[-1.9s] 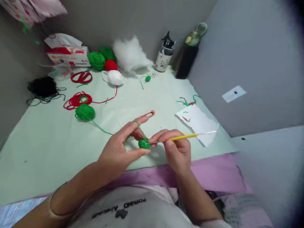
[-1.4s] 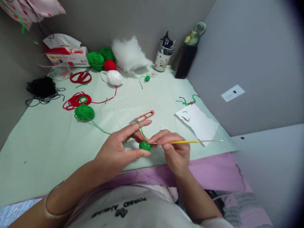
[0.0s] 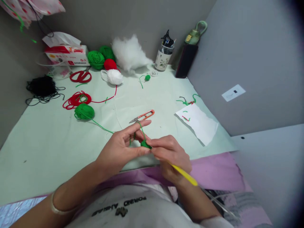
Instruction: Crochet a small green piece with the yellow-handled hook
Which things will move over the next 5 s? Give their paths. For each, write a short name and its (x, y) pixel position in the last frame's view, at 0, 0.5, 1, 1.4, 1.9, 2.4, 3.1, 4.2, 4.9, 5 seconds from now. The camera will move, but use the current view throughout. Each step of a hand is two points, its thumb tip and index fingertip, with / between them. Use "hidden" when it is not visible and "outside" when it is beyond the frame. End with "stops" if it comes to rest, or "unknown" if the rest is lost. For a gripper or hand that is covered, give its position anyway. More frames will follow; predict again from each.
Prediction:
yellow-handled crochet hook: (183, 174) (181, 134) (182, 133) (185, 134) (176, 153) (177, 156) (182, 159) (167, 177) (186, 156) (186, 145)
small green crocheted piece: (145, 145) (147, 144) (144, 143) (147, 143) (145, 141) (144, 139) (144, 136) (147, 146) (137, 139) (137, 139)
left hand: (154, 151)/(152, 122) (156, 149)/(152, 122) (152, 147)/(152, 127) (154, 148)/(152, 125) (151, 146)/(148, 120) (150, 143)/(147, 118) (146, 140)/(142, 116) (152, 152)/(151, 126) (142, 143)/(146, 120) (141, 141)/(146, 123)
right hand: (156, 154)/(146, 153) (165, 136)/(158, 138) (165, 138)/(160, 141) (168, 138)/(160, 139) (153, 146)/(150, 143) (155, 143)/(147, 141) (160, 149)/(154, 144) (145, 152)/(143, 148) (162, 149)/(155, 145) (166, 143)/(160, 141)

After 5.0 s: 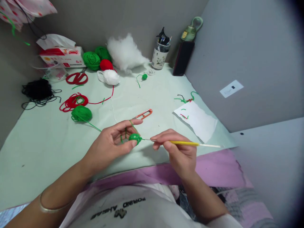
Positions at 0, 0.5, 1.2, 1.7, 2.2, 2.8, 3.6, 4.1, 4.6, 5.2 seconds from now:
yellow-handled crochet hook: (183, 143) (174, 138) (173, 132) (170, 136) (169, 137) (179, 151) (173, 135) (179, 128) (158, 161) (157, 161)
small green crocheted piece: (135, 139) (145, 140) (143, 144) (143, 144) (141, 140) (142, 137) (145, 141) (138, 141) (142, 142) (143, 143)
left hand: (139, 141)/(143, 123) (147, 141)/(148, 124) (145, 141)/(153, 126) (148, 138)/(147, 119) (149, 145)/(146, 115) (143, 129)/(148, 121) (148, 136)/(148, 119) (142, 131)/(147, 120) (147, 131)/(147, 116) (148, 132)/(145, 116)
right hand: (164, 141)/(157, 140) (156, 136)/(151, 135) (157, 133)/(151, 134) (152, 136)/(147, 137) (152, 137)/(147, 137) (156, 138)/(150, 133) (154, 132)/(147, 132) (165, 127)/(158, 130) (145, 140)/(137, 134) (147, 139)/(139, 135)

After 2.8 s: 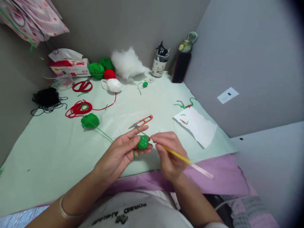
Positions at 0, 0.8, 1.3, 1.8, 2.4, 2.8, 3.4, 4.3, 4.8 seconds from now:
yellow-handled crochet hook: (178, 155) (172, 140) (178, 133) (158, 165) (158, 165) (158, 165) (173, 146) (167, 136) (162, 136)
small green crocheted piece: (143, 142) (146, 146) (139, 146) (143, 147) (143, 148) (144, 149) (146, 148) (145, 150) (130, 148)
left hand: (144, 134)/(149, 127) (149, 141)/(149, 124) (143, 136)/(148, 125) (148, 136)/(147, 122) (149, 137)/(146, 122) (149, 137)/(147, 121) (150, 137)/(149, 123) (149, 141)/(148, 126) (143, 134)/(143, 126)
right hand: (156, 143)/(151, 138) (154, 137)/(148, 137) (164, 133)/(158, 135) (146, 145)/(139, 139) (147, 144)/(140, 140) (149, 142)/(142, 138) (149, 140)/(142, 137) (152, 133)/(146, 135) (145, 134)/(139, 135)

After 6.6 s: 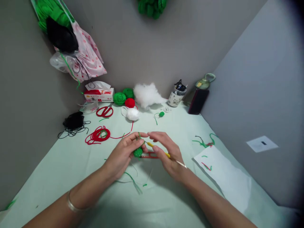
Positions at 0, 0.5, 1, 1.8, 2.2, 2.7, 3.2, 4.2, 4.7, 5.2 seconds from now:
yellow-handled crochet hook: (161, 151) (171, 145) (175, 139) (168, 144) (172, 142) (179, 152) (178, 150) hidden hidden (151, 167)
small green crocheted piece: (138, 152) (141, 151) (144, 153) (139, 154) (147, 155) (154, 167) (155, 165) (168, 122) stops
green yarn ball: (109, 168) (109, 168) (109, 168) (109, 168) (109, 168) (109, 168) (109, 168) (109, 168) (109, 168) (121, 160)
orange thread snips: (150, 155) (150, 155) (150, 155) (150, 155) (150, 155) (150, 155) (150, 155) (150, 155) (159, 141) (173, 135)
left hand: (145, 139)/(147, 136) (149, 142)/(144, 144) (151, 147)/(149, 146) (148, 152)/(144, 158) (149, 148)/(158, 148) (156, 162)/(164, 163) (160, 170)/(159, 163) (163, 204)/(159, 194) (137, 211)/(137, 201) unknown
right hand: (154, 147)/(149, 133) (164, 132)/(155, 124) (166, 128)/(159, 123) (153, 142)/(156, 154) (159, 138)/(159, 147) (164, 145)/(163, 152) (163, 146)/(164, 154) (173, 134)/(171, 133) (165, 145)/(161, 142) (143, 171)/(141, 175)

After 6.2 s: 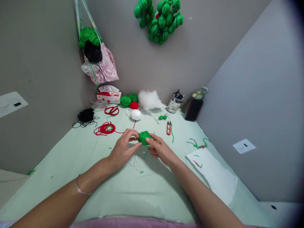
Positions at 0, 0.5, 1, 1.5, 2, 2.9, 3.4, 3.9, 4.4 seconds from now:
yellow-handled crochet hook: (153, 141) (154, 141) (154, 143) (156, 142) (154, 143) (156, 142) (160, 140) (161, 140) (163, 141)
green yarn ball: (145, 137) (145, 136) (145, 138) (145, 135) (143, 136) (119, 118) (123, 109) stops
left hand: (140, 142)/(139, 139) (140, 143)/(139, 142) (139, 143)/(138, 144) (143, 146)/(141, 149) (141, 140)/(137, 137) (124, 122)/(121, 117) (139, 145)/(141, 140) (135, 135)/(133, 135) (147, 134)/(152, 128)
right hand: (144, 138)/(146, 140) (142, 137)/(145, 137) (140, 143)/(140, 135) (144, 140)/(146, 130) (143, 144)/(143, 131) (146, 145)/(144, 136) (150, 140)/(147, 137) (155, 153)/(154, 155) (150, 144)/(152, 147)

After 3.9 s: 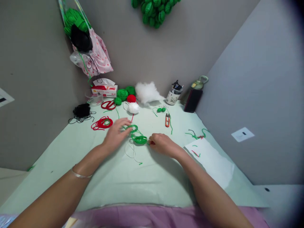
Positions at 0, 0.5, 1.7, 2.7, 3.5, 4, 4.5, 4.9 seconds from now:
yellow-handled crochet hook: (159, 131) (160, 132) (165, 138) (165, 138) (168, 136) (164, 139) (168, 137) (167, 138)
loose green yarn coil: (140, 139) hidden (113, 141) stops
left hand: (131, 128)/(129, 128) (142, 125)/(148, 119) (152, 136)/(157, 137) (155, 135)/(154, 134) (154, 138)/(155, 137) (153, 143)/(157, 141) (153, 136)/(156, 135) (154, 138)/(154, 136)
right hand: (153, 145)/(152, 147) (146, 135)/(148, 138) (152, 133)/(149, 135) (151, 142)/(151, 140) (154, 134)/(154, 135) (149, 141)/(150, 142) (154, 135)/(154, 138) (152, 136)/(155, 138)

